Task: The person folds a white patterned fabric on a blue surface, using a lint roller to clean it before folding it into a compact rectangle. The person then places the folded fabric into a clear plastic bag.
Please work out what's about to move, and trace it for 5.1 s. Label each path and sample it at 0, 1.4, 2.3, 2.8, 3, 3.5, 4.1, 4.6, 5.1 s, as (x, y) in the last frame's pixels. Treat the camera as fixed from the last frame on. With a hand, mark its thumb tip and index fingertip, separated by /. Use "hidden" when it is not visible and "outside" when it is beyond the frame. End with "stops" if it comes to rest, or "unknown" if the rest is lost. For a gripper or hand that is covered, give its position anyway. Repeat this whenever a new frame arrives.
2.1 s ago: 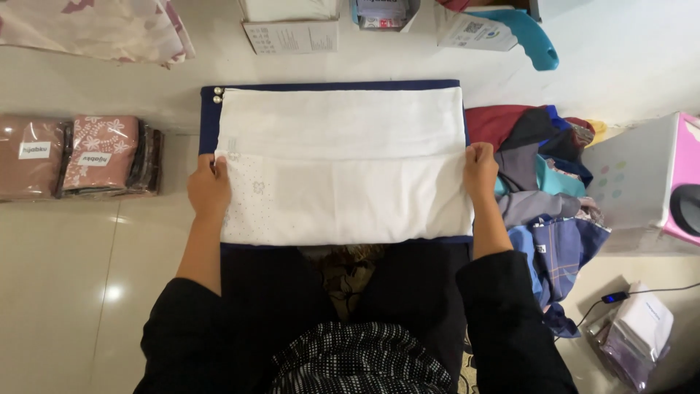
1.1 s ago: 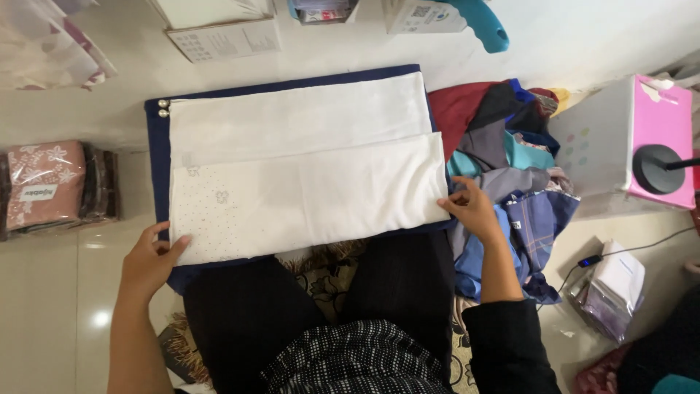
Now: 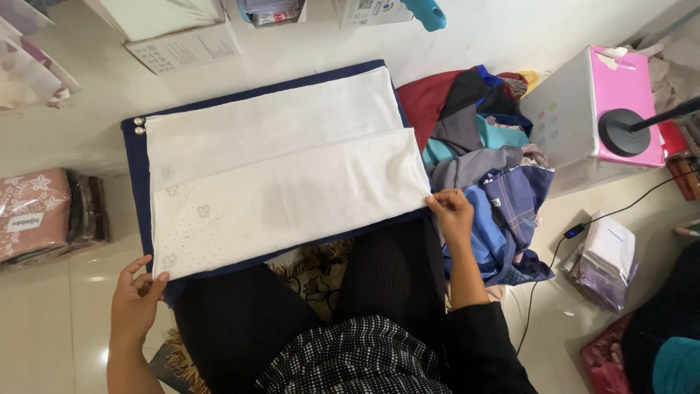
left hand: (165, 277)/(149, 260) (154, 274)/(157, 274) (157, 264)/(161, 268) (169, 197)/(165, 188) (182, 193)/(175, 194) (245, 200)/(242, 185) (220, 213)/(206, 194) (258, 209)/(245, 184) (195, 234)/(177, 206)
right hand: (428, 200)/(433, 201) (432, 195)/(433, 195) (427, 192)/(428, 193) (412, 145)/(422, 134) (401, 143)/(406, 134) (336, 181)/(331, 167) (379, 162)/(388, 137) (322, 186)/(324, 154) (401, 179)/(406, 153)

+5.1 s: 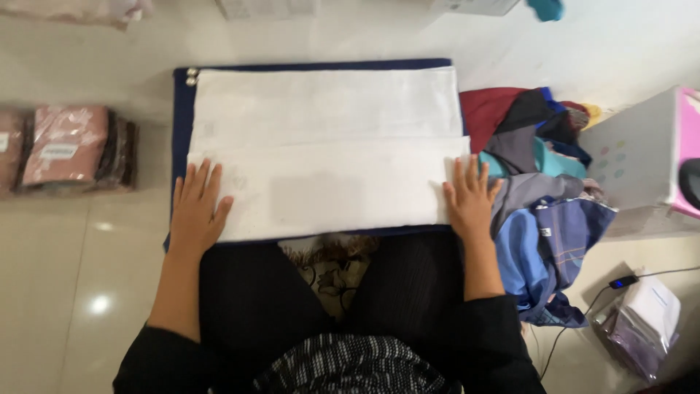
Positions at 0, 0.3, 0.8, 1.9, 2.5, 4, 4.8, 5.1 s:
white patterned fabric: (327, 152) (331, 144) (327, 144) (328, 139) (331, 115) (329, 103) stops
left hand: (232, 198)/(219, 167) (223, 237)/(212, 210) (191, 227)/(203, 208) (183, 213)/(189, 214) (159, 124)/(170, 130) (269, 113)/(252, 92) (275, 114)/(271, 106) (313, 166)/(312, 166)
right hand: (445, 185)/(455, 160) (434, 222)/(441, 199) (446, 206)/(435, 195) (459, 206)/(449, 201) (504, 120)/(498, 135) (353, 128)/(351, 116) (402, 153)/(398, 157) (328, 240)/(331, 242)

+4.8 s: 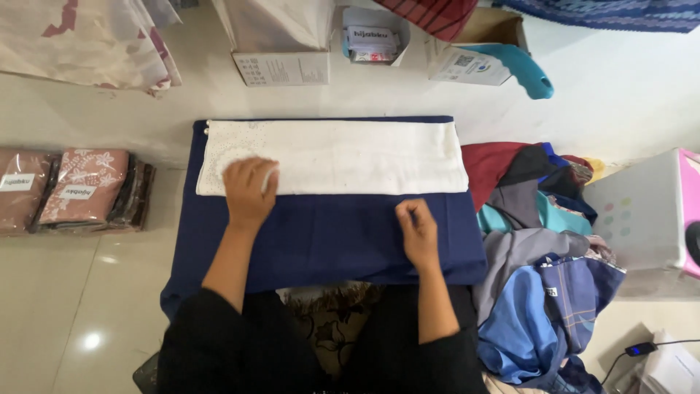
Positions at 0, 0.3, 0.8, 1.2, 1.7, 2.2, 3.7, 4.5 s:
white patterned fabric: (331, 158) (331, 158) (331, 158) (332, 155) (333, 160) (330, 160) (335, 157) (340, 210)
left hand: (280, 170)/(278, 162) (313, 220)/(313, 220) (257, 196)/(256, 190) (310, 164)/(306, 142) (311, 171)/(307, 149) (260, 153)/(250, 131) (217, 168)/(204, 169) (210, 242)/(191, 232)
right hand: (401, 209)/(397, 213) (324, 294)/(327, 297) (334, 276)/(319, 253) (334, 155)/(338, 133) (411, 145)/(421, 129) (414, 142)/(430, 129) (456, 175)/(471, 173) (472, 232)/(487, 225)

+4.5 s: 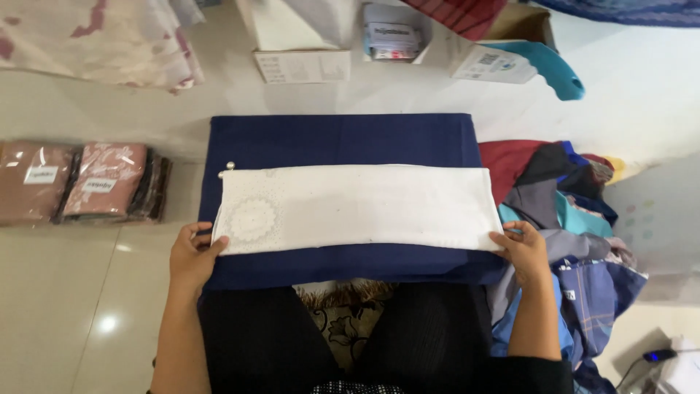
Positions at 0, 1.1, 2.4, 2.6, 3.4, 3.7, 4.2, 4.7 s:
white patterned fabric: (357, 208) (361, 193) (363, 185) (361, 153) (342, 201) stops
left hand: (227, 239)/(208, 228) (174, 166)/(177, 159) (194, 144)/(200, 141) (181, 130)/(185, 126) (183, 229)/(198, 213) (290, 205)/(272, 179) (293, 209)/(271, 180) (375, 228)/(371, 195)
right hand: (491, 234)/(506, 227) (551, 163)/(550, 155) (524, 139)/(526, 137) (529, 132)/(528, 132) (487, 221)/(476, 209) (407, 184)/(418, 163) (445, 186)/(460, 168) (477, 224)/(495, 235)

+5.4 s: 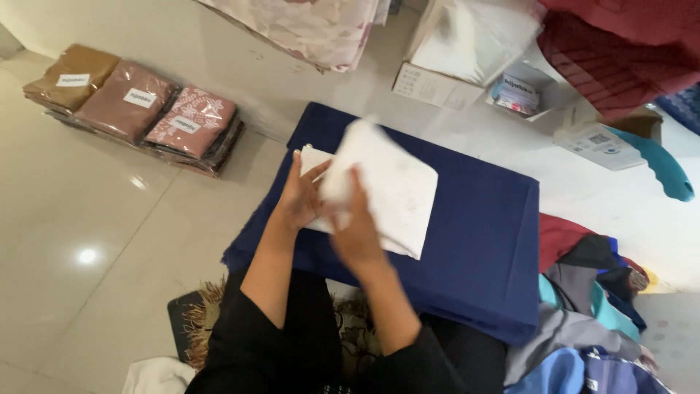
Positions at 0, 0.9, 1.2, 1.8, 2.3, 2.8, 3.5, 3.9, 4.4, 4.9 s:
white patterned fabric: (374, 192) (358, 205) (349, 203) (351, 203) (350, 198) (349, 200) (327, 193) (322, 190) (323, 189) (318, 192)
left hand: (293, 152)/(329, 163) (306, 192)/(301, 165) (285, 186)/(284, 165) (348, 206)/(341, 179) (348, 204)/(343, 174) (363, 216)/(359, 188) (305, 177)/(301, 153) (297, 178)/(292, 147) (325, 184)/(333, 169) (324, 183)/(324, 163)
right hand: (327, 206)/(352, 170) (409, 255)/(411, 223) (402, 253)/(405, 217) (375, 205)/(399, 184) (399, 209)/(422, 194) (396, 231)/(402, 232) (292, 220)/(298, 210) (306, 206)/(321, 178) (303, 209)/(319, 181) (337, 182)/(358, 167)

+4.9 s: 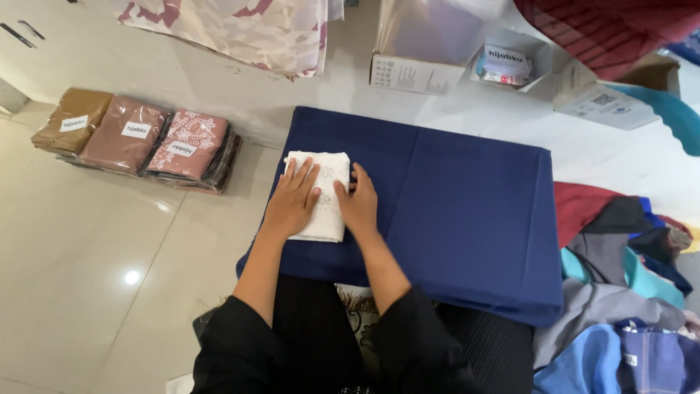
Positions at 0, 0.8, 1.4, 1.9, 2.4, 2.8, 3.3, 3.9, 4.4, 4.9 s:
white patterned fabric: (316, 197) (382, 178) (420, 246) (408, 250) (403, 248) (402, 247) (405, 250) (404, 251) (436, 245) (497, 238)
left hand: (319, 189)/(318, 167) (353, 197)/(355, 173) (346, 206)/(399, 217) (350, 206)/(390, 215) (362, 246)/(354, 243) (360, 242)/(351, 243) (368, 236)/(364, 229) (395, 225)/(394, 200) (423, 210)/(418, 187) (475, 223)/(480, 209)
right hand: (335, 183)/(354, 165) (388, 176)/(403, 160) (394, 249)/(392, 235) (425, 229)/(428, 229) (415, 231)/(413, 210) (414, 232)/(413, 210) (414, 232)/(410, 207) (429, 242)/(440, 233) (467, 241)/(482, 232) (521, 222)/(544, 205)

